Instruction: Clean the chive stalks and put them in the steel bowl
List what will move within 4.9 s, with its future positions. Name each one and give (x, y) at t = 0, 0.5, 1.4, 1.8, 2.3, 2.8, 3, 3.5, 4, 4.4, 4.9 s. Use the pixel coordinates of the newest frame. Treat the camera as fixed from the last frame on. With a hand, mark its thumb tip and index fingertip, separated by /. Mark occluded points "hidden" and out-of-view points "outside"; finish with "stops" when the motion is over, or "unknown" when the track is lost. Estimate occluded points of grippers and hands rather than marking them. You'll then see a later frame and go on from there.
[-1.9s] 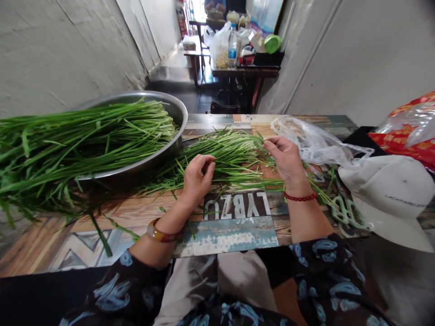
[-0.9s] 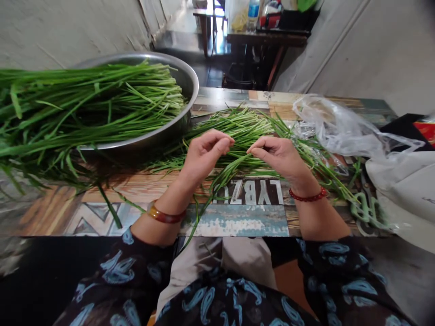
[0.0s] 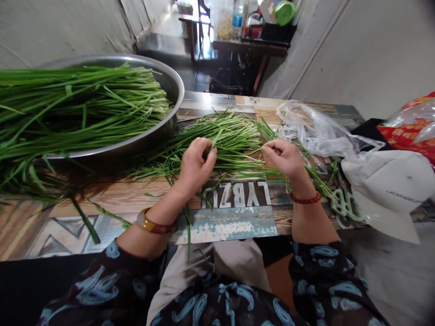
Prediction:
bunch of green chive stalks: (205, 156) (207, 150) (219, 164) (214, 161) (222, 164) (213, 153) (218, 153) (219, 159) (212, 155) (209, 152) (223, 161)
left hand: (215, 151)/(214, 156) (218, 149)/(221, 147) (233, 163)/(227, 176) (228, 161)/(223, 174) (234, 166)/(221, 176) (224, 151)/(225, 159) (227, 155)/(231, 158) (228, 159)/(220, 169) (225, 156)/(219, 161) (222, 151)/(225, 155) (234, 163)/(231, 172)
right hand: (260, 148)/(261, 151) (262, 144)/(258, 144) (241, 153)/(239, 158) (274, 136)/(269, 146) (243, 156)/(244, 162) (252, 169)/(253, 168) (249, 161)/(247, 166) (283, 131)/(274, 143) (255, 161)/(254, 162) (258, 148)/(257, 154) (260, 142)/(258, 152)

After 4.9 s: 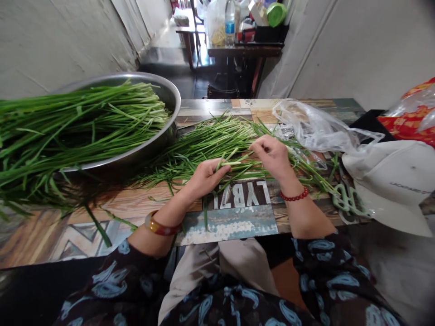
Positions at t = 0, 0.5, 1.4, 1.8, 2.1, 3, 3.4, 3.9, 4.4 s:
bunch of green chive stalks: (220, 165) (212, 161) (213, 156) (211, 159) (211, 159) (220, 165) (220, 164) (218, 165) (186, 149)
left hand: (230, 166)/(229, 175) (223, 158)/(223, 166) (222, 159)/(221, 167) (222, 158)/(220, 167) (222, 159)/(218, 168) (232, 169)/(232, 174) (230, 168)/(224, 176) (230, 167)/(224, 175) (198, 143)/(205, 147)
right hand: (253, 144)/(254, 153) (255, 158)/(255, 160) (293, 127)/(292, 132) (260, 149)/(260, 151) (254, 162)/(254, 163) (252, 153)/(249, 152) (241, 162)/(241, 159) (264, 138)/(259, 142) (280, 130)/(276, 137)

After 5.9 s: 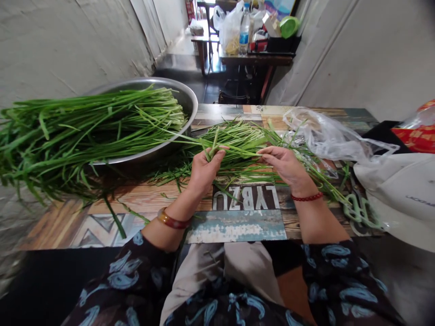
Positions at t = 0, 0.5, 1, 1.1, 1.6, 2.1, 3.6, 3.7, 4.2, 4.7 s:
bunch of green chive stalks: (211, 153) (214, 156) (216, 156) (216, 156) (217, 155) (207, 151) (231, 170) (219, 158) (231, 163) (235, 166)
long chive stalk: (235, 150) (235, 157) (238, 156) (238, 158) (243, 157) (239, 161) hidden hidden hidden hidden
left hand: (226, 151)/(227, 153) (229, 154)/(226, 161) (233, 155)/(232, 159) (233, 156)/(232, 159) (233, 155)/(232, 158) (225, 148)/(219, 156) (246, 175)/(246, 183) (235, 159)/(244, 160) (236, 166)/(234, 172) (239, 169)/(231, 178)
right hand: (262, 156)/(259, 154) (251, 163)/(250, 163) (254, 157)/(250, 156) (252, 161)/(247, 159) (258, 153)/(258, 154) (260, 159)/(256, 159) (250, 161)/(256, 170) (246, 167)/(249, 172) (253, 162)/(248, 164) (253, 159)/(246, 167)

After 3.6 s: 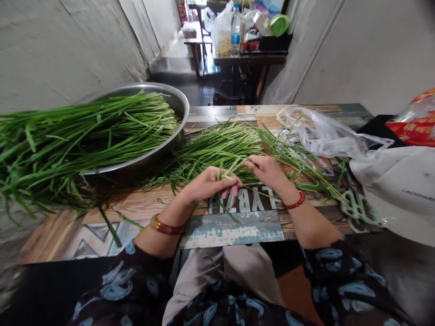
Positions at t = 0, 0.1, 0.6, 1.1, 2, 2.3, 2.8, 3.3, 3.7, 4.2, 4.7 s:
bunch of green chive stalks: (224, 174) (211, 162) (224, 166) (228, 169) (193, 153) (175, 145) (191, 150) (209, 157) (201, 153) (182, 148) (229, 171)
single chive stalk: hidden hidden hidden hidden hidden hidden hidden hidden (246, 161) (230, 178) hidden
left hand: (239, 179)/(240, 186) (226, 163)/(236, 163) (230, 169)/(228, 175) (233, 172)/(225, 182) unknown
right hand: (243, 163)/(251, 171) (241, 169)/(244, 174) (247, 165)/(242, 166) (246, 161)/(240, 169) (243, 183)/(239, 180) (253, 169)/(246, 171) (288, 141)/(282, 135) (265, 162)/(264, 164) (263, 150)/(263, 157) (254, 167)/(252, 168) (250, 159)/(250, 163)

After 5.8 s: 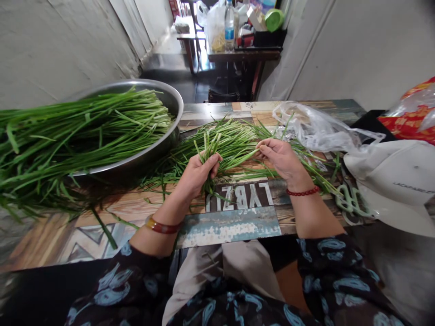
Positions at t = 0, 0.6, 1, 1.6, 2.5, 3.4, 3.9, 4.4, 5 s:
bunch of green chive stalks: (207, 156) (212, 159) (209, 156) (211, 156) (222, 165) (221, 164) (229, 168) (230, 171) (234, 174)
leafy chive stalk: (241, 159) (245, 160) (275, 159) (243, 170) hidden hidden hidden hidden hidden
left hand: (222, 155)/(221, 163) (226, 160)/(233, 163) (224, 157)/(229, 163) (226, 159)/(229, 168) (235, 169)/(228, 178) (234, 170)/(226, 177) (238, 175)/(227, 183) (228, 176)/(226, 181) (228, 178)/(232, 179)
right hand: (258, 147)/(257, 149) (269, 144)/(264, 146) (300, 129)/(277, 137) (258, 143)/(253, 149) (237, 159)/(238, 159) (268, 136)/(262, 146) (241, 163)/(238, 167) (263, 143)/(262, 151) (267, 137)/(262, 146)

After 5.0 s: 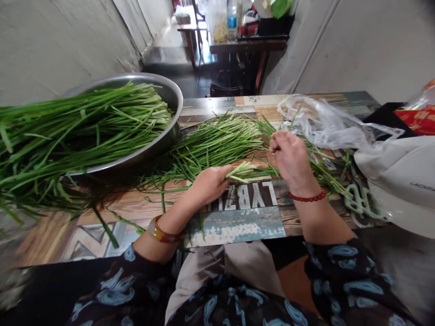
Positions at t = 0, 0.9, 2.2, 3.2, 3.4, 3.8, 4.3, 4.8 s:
bunch of green chive stalks: (235, 173) (208, 152) (223, 163) (228, 167) (226, 171) (209, 153) stops
left hand: (229, 177)/(233, 177) (207, 152)/(209, 149) (233, 171)/(230, 171) (231, 173)/(223, 180) (227, 173)/(220, 181) (220, 156)/(220, 163) stops
right hand: (270, 133)/(265, 143) (256, 150)/(251, 151) (244, 163)/(239, 161) (241, 159)/(239, 164) (251, 146)/(251, 152) (271, 133)/(266, 140) (259, 146)/(258, 145) (279, 127)/(275, 136)

